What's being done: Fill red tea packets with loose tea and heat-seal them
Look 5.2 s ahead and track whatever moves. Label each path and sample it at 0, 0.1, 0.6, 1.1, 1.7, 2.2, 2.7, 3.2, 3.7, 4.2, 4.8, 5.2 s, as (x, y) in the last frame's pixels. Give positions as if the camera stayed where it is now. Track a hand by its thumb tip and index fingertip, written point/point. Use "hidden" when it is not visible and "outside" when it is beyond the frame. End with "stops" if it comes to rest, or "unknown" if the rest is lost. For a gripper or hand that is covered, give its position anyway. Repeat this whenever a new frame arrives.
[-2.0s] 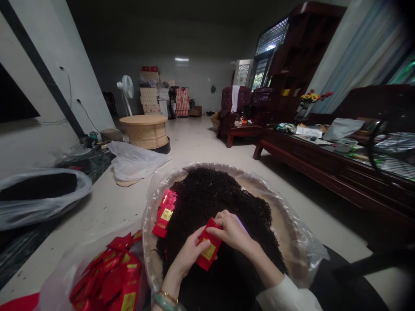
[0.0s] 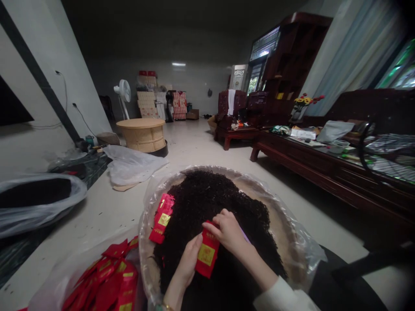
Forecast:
red tea packet with gold label: (207, 251) (209, 253) (211, 256) (211, 267) (207, 260) (210, 267) (210, 264) (209, 267) (210, 261) (212, 262) stops
purple heat-sealing iron: (245, 236) (245, 236) (245, 236) (245, 236) (237, 234) (224, 239) (218, 239) (220, 238) stops
left hand: (204, 234)/(212, 233) (209, 239)/(214, 235) (217, 252)/(216, 240) (225, 254)/(219, 245) (217, 245)/(216, 240) (222, 252)/(219, 245) (213, 241)/(213, 232) (215, 242)/(215, 236) (203, 238)/(220, 258) (205, 239)/(223, 260) stops
right hand: (204, 223)/(213, 235) (203, 223)/(215, 234) (201, 226)/(213, 234) (197, 234)/(210, 242) (238, 242)/(238, 232) (225, 248)/(220, 237) (219, 244)/(215, 242) (215, 240)/(214, 239) (218, 233)/(216, 235) (217, 236)/(215, 237) stops

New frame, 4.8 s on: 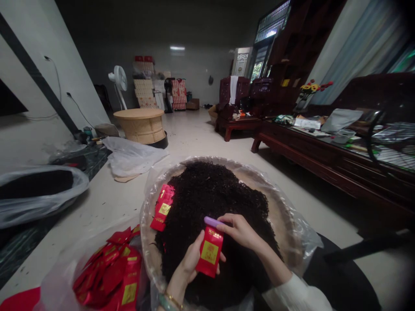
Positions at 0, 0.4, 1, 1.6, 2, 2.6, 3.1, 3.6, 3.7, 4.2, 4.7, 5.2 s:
red tea packet with gold label: (209, 251) (209, 251) (206, 246) (206, 264) (201, 260) (158, 277) (126, 289) stops
red tea packet with gold label: (162, 213) (162, 213) (162, 213) (162, 213) (162, 213) (162, 213) (162, 212) (171, 211) (179, 215) (200, 250) (201, 261) (200, 259)
purple heat-sealing iron: (219, 225) (218, 226) (225, 213) (229, 233) stops
left hand: (204, 228)/(221, 248) (204, 228)/(221, 248) (200, 226)/(218, 247) (208, 230)/(208, 233) (201, 228)/(202, 236) unknown
right hand: (216, 224)/(213, 227) (215, 225)/(213, 226) (222, 216)/(221, 211) (207, 231)/(210, 239) (208, 232)/(212, 238) (199, 216)/(194, 208) (226, 227)/(226, 218) (220, 239)/(220, 221) (216, 234)/(214, 222) (215, 235)/(213, 223) (214, 243)/(208, 227) (213, 246)/(204, 243)

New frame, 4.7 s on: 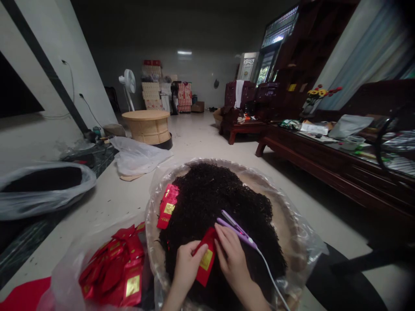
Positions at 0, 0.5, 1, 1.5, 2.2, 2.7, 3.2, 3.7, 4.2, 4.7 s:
red tea packet with gold label: (206, 257) (205, 254) (209, 249) (208, 254) (200, 250) (199, 257) (200, 270) (184, 254) (180, 249) (181, 249)
left hand: (208, 245)/(211, 246) (205, 242)/(211, 252) (205, 246)/(209, 246) (206, 244)/(209, 249) (198, 244)/(201, 244) (197, 244)/(199, 238) (205, 247)/(217, 248) (185, 233)/(195, 239) (180, 229)/(190, 231) (180, 231)/(189, 232)
right hand: (218, 241)/(213, 225) (216, 245)/(208, 241) (216, 251)/(210, 256) (211, 267)/(200, 261) (208, 250)/(197, 252) (211, 252)/(201, 261) (197, 256)/(214, 269) (207, 250)/(207, 225) (189, 262)/(188, 241) (196, 258)/(194, 246)

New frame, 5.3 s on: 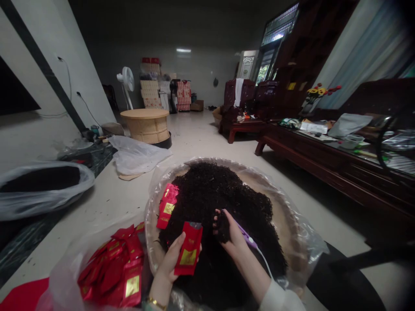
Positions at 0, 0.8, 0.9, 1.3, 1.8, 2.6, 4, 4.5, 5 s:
red tea packet with gold label: (189, 251) (202, 242) (202, 243) (199, 240) (202, 244) (207, 247) (188, 241) (193, 247) (202, 245)
left hand: (187, 232)/(198, 231) (204, 229)/(206, 219) (204, 229)/(204, 217) (201, 229)/(200, 211) (200, 224)/(205, 216) (210, 241)/(213, 235) (183, 230)/(188, 226) (187, 234)/(194, 228) (197, 234)/(205, 228)
right hand: (222, 209)/(216, 210) (223, 199)/(201, 204) (220, 202)/(198, 202) (210, 222)/(204, 214) (202, 230)/(206, 233) (205, 226)/(214, 239) (221, 267)/(216, 258) (227, 241)/(221, 235) (216, 223)/(209, 220)

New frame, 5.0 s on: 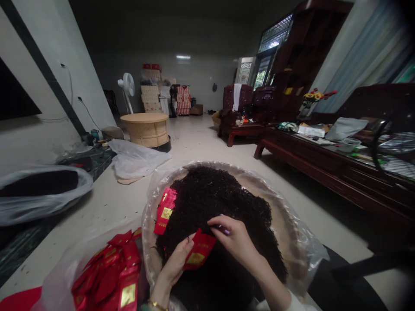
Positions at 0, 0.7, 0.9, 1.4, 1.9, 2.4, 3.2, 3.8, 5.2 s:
red tea packet with gold label: (199, 251) (202, 257) (203, 259) (206, 264) (206, 264) (204, 256) (205, 260) (207, 263) (204, 265)
purple heat-sealing iron: (226, 230) (226, 230) (226, 230) (226, 230) (226, 230) (227, 224) (215, 235) (212, 235) (211, 243)
left hand: (194, 240)/(202, 233) (196, 234)/(212, 247) (200, 238)/(212, 247) (210, 253)/(216, 253) (202, 237)/(216, 252) (209, 242)/(210, 242) (202, 235)/(214, 244) (196, 233)/(216, 248) (198, 232)/(208, 234)
right hand: (213, 229)/(206, 225) (202, 227)/(205, 239) (204, 229)/(208, 242) (199, 234)/(210, 241) (199, 233)/(208, 240) (221, 225)/(223, 219) (215, 237)/(213, 233) (209, 235)/(211, 242) (206, 243)/(203, 245)

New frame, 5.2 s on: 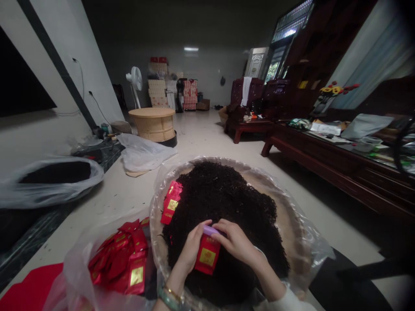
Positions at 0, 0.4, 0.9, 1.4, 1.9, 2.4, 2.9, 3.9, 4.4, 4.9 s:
red tea packet with gold label: (208, 254) (208, 259) (207, 271) (204, 269) (205, 274) (207, 276) (140, 239) hidden hidden hidden
red tea packet with gold label: (171, 207) (171, 207) (171, 207) (171, 207) (171, 207) (171, 207) (171, 207) (170, 210) (192, 217) (207, 243)
purple heat-sealing iron: (216, 233) (222, 231) (219, 240) (237, 228) (246, 246) (246, 246) (246, 246) (238, 234) (256, 239) (256, 239)
left hand: (203, 224)/(213, 226) (197, 225)/(218, 235) (198, 230)/(220, 249) (192, 232)/(214, 252) (208, 243)/(209, 241) (202, 237)/(207, 247) (130, 240)/(148, 225) (163, 217)/(163, 213) (203, 229)/(197, 225) (204, 237)/(203, 229)
right hand: (210, 234)/(208, 235) (216, 233)/(213, 230) (214, 240)/(212, 239) (234, 230)/(232, 223) (210, 241)/(211, 250) (208, 243)/(210, 250) (224, 231)/(216, 230) (238, 238)/(238, 228) (234, 228)/(235, 217) (222, 231)/(214, 221)

